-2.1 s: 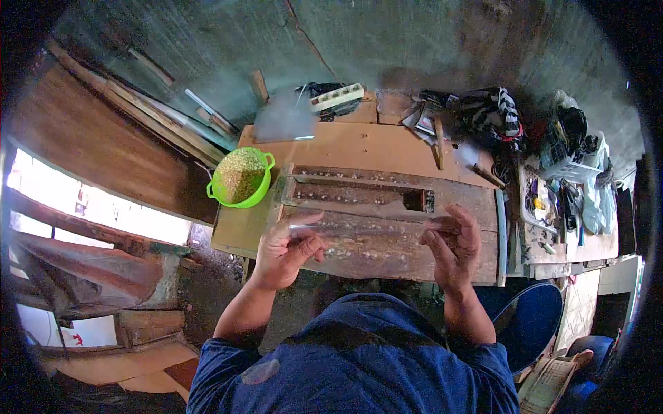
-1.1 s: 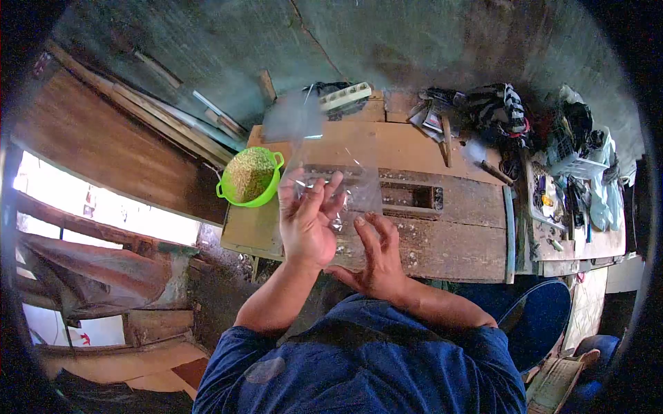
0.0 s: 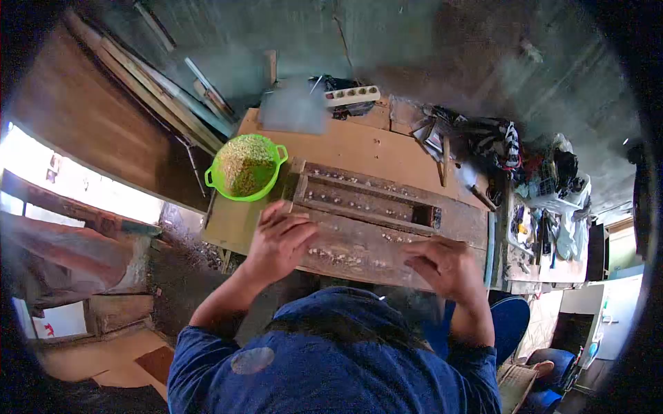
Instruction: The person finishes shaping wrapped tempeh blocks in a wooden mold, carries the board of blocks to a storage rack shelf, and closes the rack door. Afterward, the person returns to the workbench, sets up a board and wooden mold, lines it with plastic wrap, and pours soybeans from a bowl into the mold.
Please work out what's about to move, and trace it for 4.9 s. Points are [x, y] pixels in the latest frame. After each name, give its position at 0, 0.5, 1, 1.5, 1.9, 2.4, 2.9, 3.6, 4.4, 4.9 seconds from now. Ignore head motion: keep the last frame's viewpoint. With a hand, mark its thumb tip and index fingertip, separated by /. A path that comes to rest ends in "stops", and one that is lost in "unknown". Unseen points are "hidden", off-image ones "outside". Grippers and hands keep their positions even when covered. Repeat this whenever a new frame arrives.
clear plastic sheet: [360, 248] [339, 240] [355, 193] [374, 200] [377, 207] [373, 208] [366, 207] [361, 203] [367, 200] [367, 200]
left hand: [311, 240]/[315, 228] [275, 252]/[288, 244] [292, 152]/[297, 146] [303, 217]/[314, 206] [304, 235]/[315, 215] unknown
right hand: [408, 263]/[409, 251] [401, 286]/[398, 282] [434, 186]/[436, 182] [442, 235]/[442, 229] [429, 250]/[428, 236] [406, 239]/[421, 219] [403, 241]/[419, 221] [403, 238]/[421, 217] [399, 218]/[412, 211] [371, 213]/[382, 201]

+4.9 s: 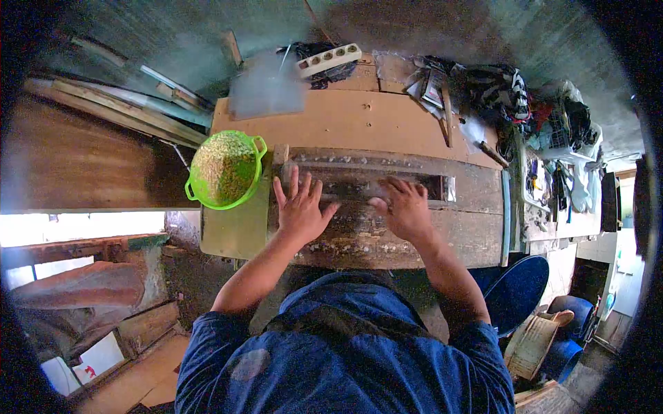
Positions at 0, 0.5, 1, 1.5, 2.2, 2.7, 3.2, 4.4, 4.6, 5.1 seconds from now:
clear plastic sheet: [365, 184] [362, 182] [364, 180] [362, 184] [360, 184] [363, 184] [367, 185] [378, 191] [376, 189] [370, 184]
left hand: [335, 205]/[315, 180] [329, 203]/[313, 181] [297, 195]/[285, 175] [291, 202]/[280, 176] [290, 206]/[279, 178] [290, 202]/[279, 178] [295, 202]/[283, 179] [422, 207]/[422, 192] [419, 207]/[418, 193] [365, 221]/[369, 192]
right hand: [371, 202]/[382, 183] [355, 196]/[369, 189] [326, 200]/[334, 186] [301, 200]/[311, 185] [298, 202]/[308, 189] [328, 192]/[339, 187] [366, 191]/[374, 185] [460, 225]/[460, 214] [467, 213]/[468, 204] [449, 137]/[457, 134]

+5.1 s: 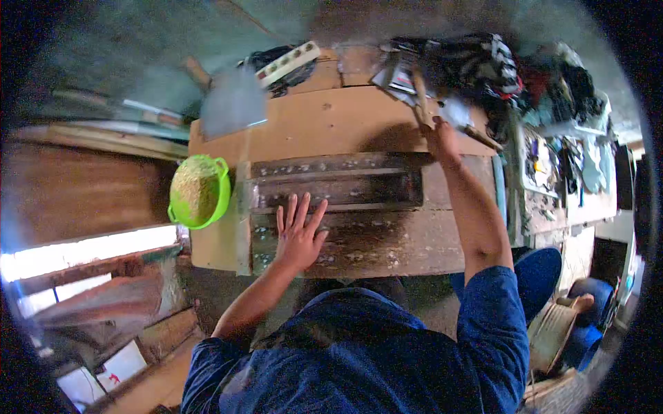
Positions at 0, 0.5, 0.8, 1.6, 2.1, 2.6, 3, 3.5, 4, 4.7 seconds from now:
wooden stick: [422, 98] [423, 98] [431, 97] [413, 191] stops
green plastic bowl of soybeans: [199, 191] [199, 191] [199, 191] [199, 191] [199, 191] [204, 187] [183, 215] [251, 259] [257, 259] [243, 250]
left hand: [325, 232]/[324, 202] [308, 249]/[294, 219] [306, 247]/[294, 218] [300, 259]/[288, 232] [210, 245]/[193, 240] [207, 209]/[200, 211] [182, 252]/[183, 241] [225, 273]/[223, 246] [229, 266]/[238, 246] [195, 249]/[220, 232]
right hand: [423, 126]/[435, 120] [422, 120]/[431, 122] [425, 123]/[430, 127] [410, 221]/[410, 223] [434, 233]/[436, 230] [411, 249]/[415, 241] [319, 268]/[329, 244] [281, 306]/[310, 231] [280, 270]/[319, 216] [279, 244]/[310, 202]

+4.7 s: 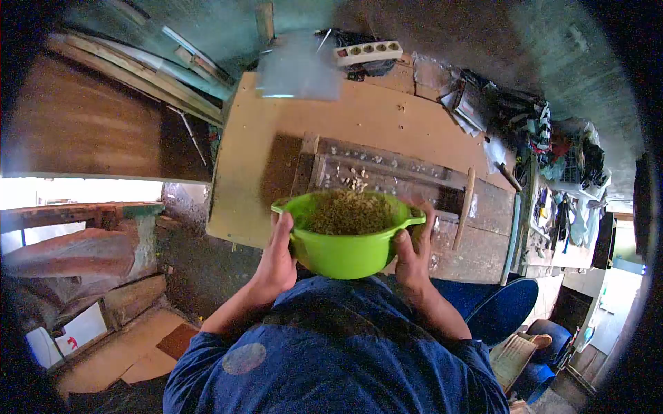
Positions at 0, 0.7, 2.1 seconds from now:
green plastic bowl of soybeans: [348, 232] [393, 237] [381, 252]
left hand: [276, 221]/[301, 205] [341, 209]/[347, 204] [314, 228]/[333, 213]
right hand: [396, 233]/[418, 198] [434, 245]/[457, 218] [436, 287]/[454, 237]

